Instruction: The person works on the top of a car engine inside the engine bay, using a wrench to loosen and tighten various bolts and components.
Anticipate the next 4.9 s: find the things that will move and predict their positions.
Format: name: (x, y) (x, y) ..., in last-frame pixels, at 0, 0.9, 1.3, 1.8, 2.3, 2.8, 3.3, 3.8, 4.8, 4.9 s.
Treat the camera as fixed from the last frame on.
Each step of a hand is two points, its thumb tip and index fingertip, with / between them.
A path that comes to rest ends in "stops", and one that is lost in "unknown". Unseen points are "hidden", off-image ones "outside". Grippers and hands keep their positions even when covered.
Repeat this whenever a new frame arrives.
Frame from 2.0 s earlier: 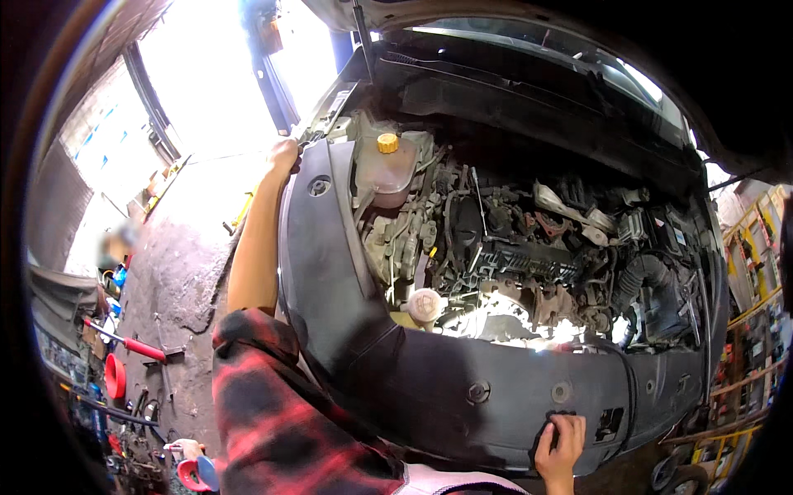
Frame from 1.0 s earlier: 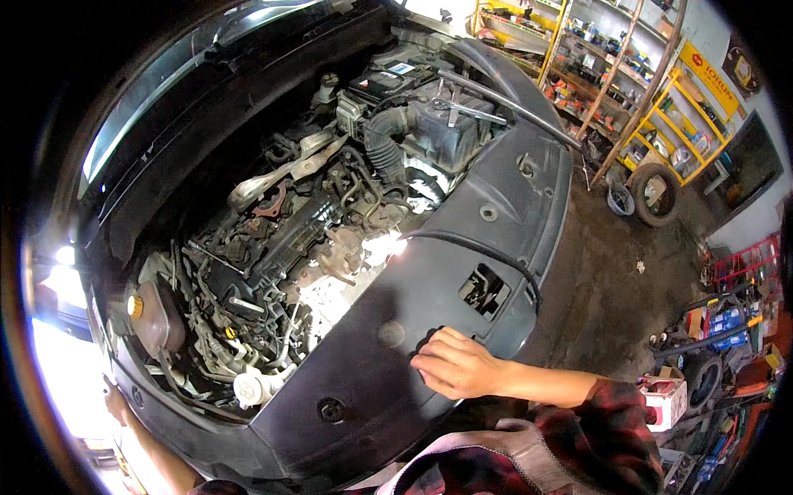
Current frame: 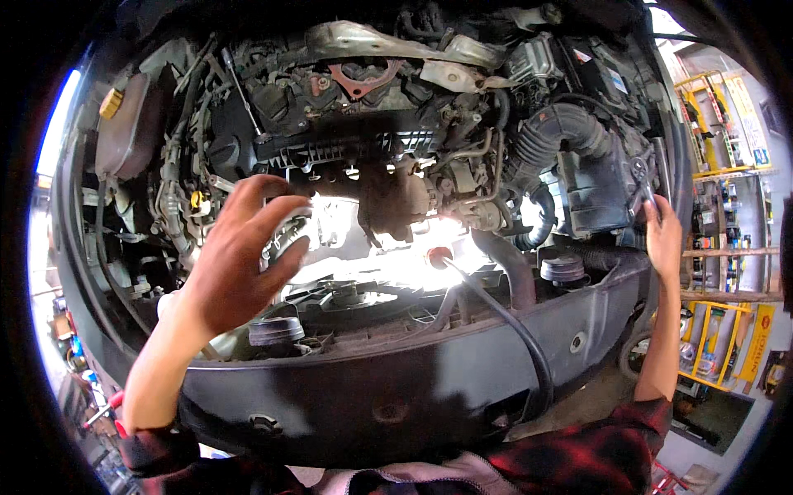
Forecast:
chrome ratchet wrench with extension bar: (644, 188) (453, 303) (411, 257) (404, 263) (414, 248) (440, 256) (416, 255) (438, 296) (417, 341) (414, 348)
left hand: (296, 247)/(298, 208) (395, 181)/(394, 197) (389, 181)/(405, 199) (390, 178)/(401, 197) (398, 260)/(403, 271) (452, 267)/(454, 275) (438, 258)/(444, 271) (434, 265)/(435, 273) (417, 269)/(418, 282) (414, 270)/(414, 282)
right hand: (649, 201)/(655, 197) (533, 323)/(536, 294) (484, 277)/(478, 260) (469, 291)/(461, 273) (443, 290)/(447, 284) (447, 286)/(464, 273) (447, 295)/(451, 295) (393, 231)/(392, 210) (374, 258)/(377, 248) (362, 266)/(368, 258)

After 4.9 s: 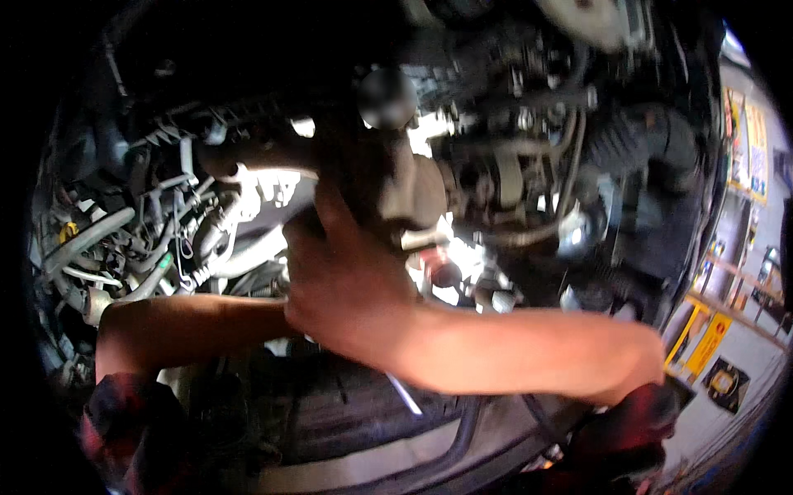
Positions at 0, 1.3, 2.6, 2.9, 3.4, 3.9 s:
chrome ratchet wrench with extension bar: (399, 389) (383, 333) (379, 338) (382, 340) (425, 366) (404, 388)
left hand: (393, 268)/(392, 281) (414, 254)/(398, 269) (422, 261)/(421, 255) (425, 266)/(419, 257) (430, 289)/(419, 277) (439, 278)/(429, 282)
right hand: (325, 301)/(332, 284) (483, 298)/(457, 275) (427, 378)/(396, 334) (422, 386)/(396, 331) (415, 382)/(417, 358) (458, 435)/(450, 428)

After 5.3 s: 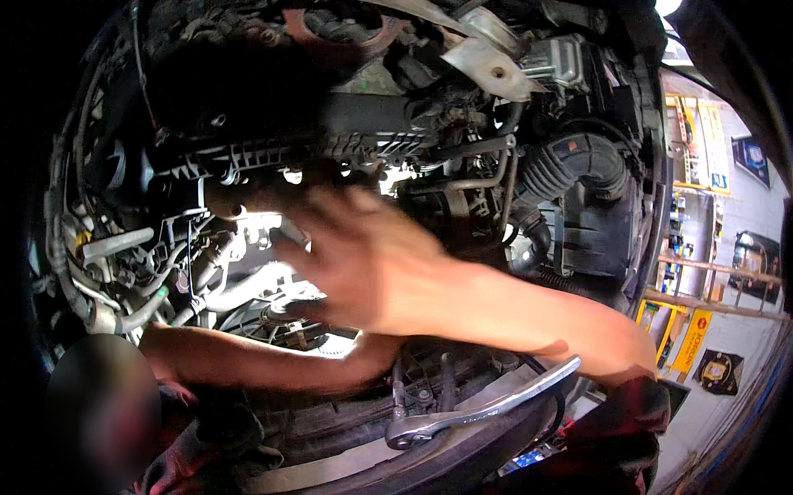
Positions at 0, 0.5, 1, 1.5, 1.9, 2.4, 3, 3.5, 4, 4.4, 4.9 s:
chrome ratchet wrench with extension bar: (421, 427) (409, 437) (412, 439) (417, 441) (437, 422) outside (418, 471) (403, 481) (197, 460) (200, 450) (192, 468)
left hand: (409, 328)/(403, 327) (404, 351)/(402, 349) (407, 352)/(407, 341) (427, 318)/(424, 326) (513, 300)/(499, 303) (440, 486)/outside outside outside outside outside outside
right hand: (321, 295)/(290, 243) (330, 303)/(330, 297) (325, 299)/(326, 296) (550, 431)/(513, 372) (468, 490)/(469, 466) outside outside/(470, 487) outside outside outside outside

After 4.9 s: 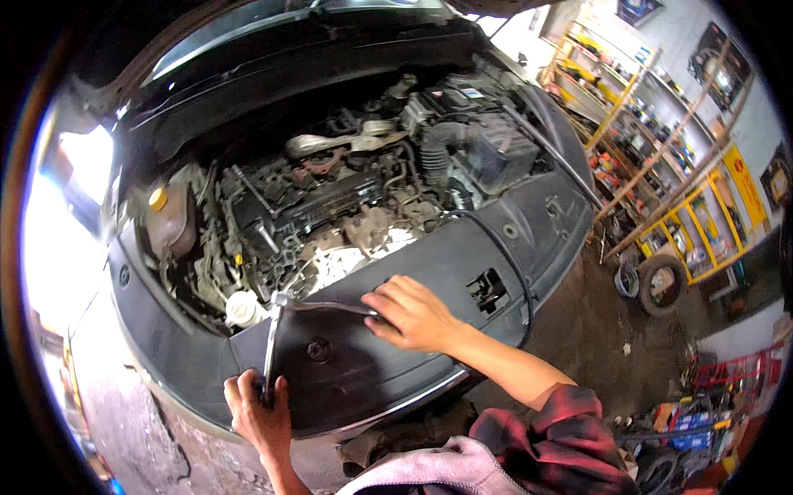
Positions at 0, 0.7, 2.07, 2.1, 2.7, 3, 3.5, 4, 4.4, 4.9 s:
small double-ended ring wrench: hidden hidden (337, 408) (337, 408) (337, 408) (343, 400) (319, 470) outside (320, 467) (472, 141)
left hand: (278, 383)/(253, 377) outside (393, 485)/(394, 493) (393, 485)/(395, 493) (382, 488)/(378, 487) (369, 491)/(374, 493) (391, 475)/(391, 475) outside (299, 476)/(294, 472) (376, 351)/(375, 333)
right hand: (371, 322)/(372, 300) (392, 267)/(390, 249) (310, 432)/(306, 428) (312, 435)/(307, 433) (376, 398)/(379, 395) (360, 384)/(361, 378) (352, 464)/(356, 465) outside (300, 474)/(302, 460) (469, 134)/(462, 139)

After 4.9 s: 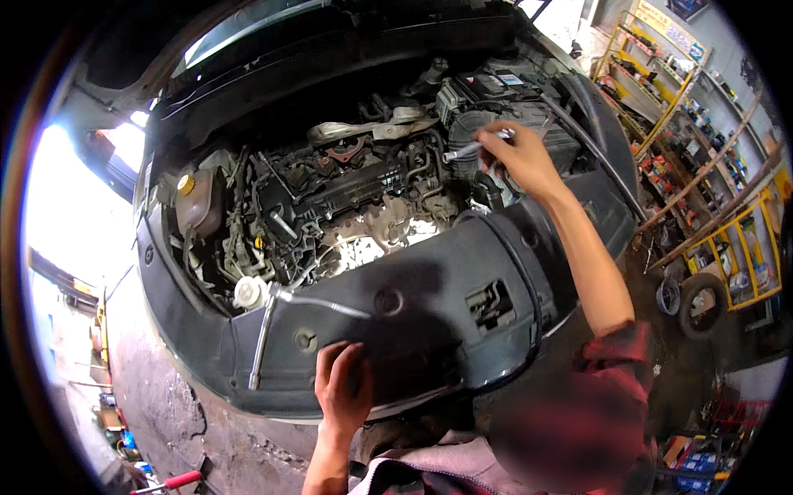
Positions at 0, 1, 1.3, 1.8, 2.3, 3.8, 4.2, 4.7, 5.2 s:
small double-ended ring wrench: (477, 146) (419, 144) (416, 144) (415, 152) (417, 147) (409, 153) (417, 141) stops
left hand: (360, 362)/(357, 347) (347, 372)/(348, 365) (348, 374)/(349, 366) (348, 378)/(351, 368) stops
right hand: (484, 135)/(478, 140) (413, 144)/(414, 149) (412, 142)/(411, 148) (414, 152)/(413, 154) (424, 155)/(421, 154) (420, 168)/(417, 167) (426, 151)/(427, 156) (423, 147)/(426, 150) (420, 144)/(419, 146)

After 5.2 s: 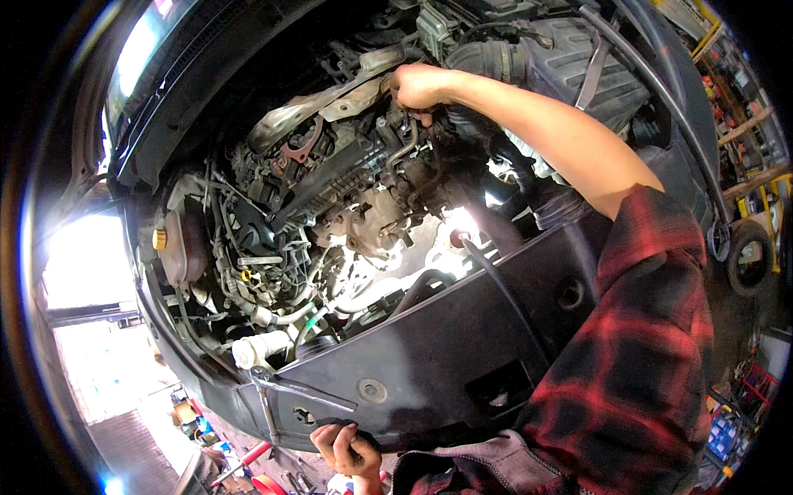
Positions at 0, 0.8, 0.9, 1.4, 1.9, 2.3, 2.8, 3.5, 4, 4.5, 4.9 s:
small double-ended ring wrench: (394, 104) (388, 119) (388, 112) (389, 104) (391, 112) (392, 118) (394, 107) (387, 110) (386, 107) stops
right hand: (403, 100)/(404, 103) (414, 139)/(419, 138) (407, 130)/(416, 132) (410, 115)/(419, 120) (395, 106)/(400, 110) (417, 134)/(419, 132) (411, 109)/(407, 105) (408, 112)/(403, 110) (396, 102)/(395, 101) (396, 92)/(397, 93) (394, 99)/(395, 100)

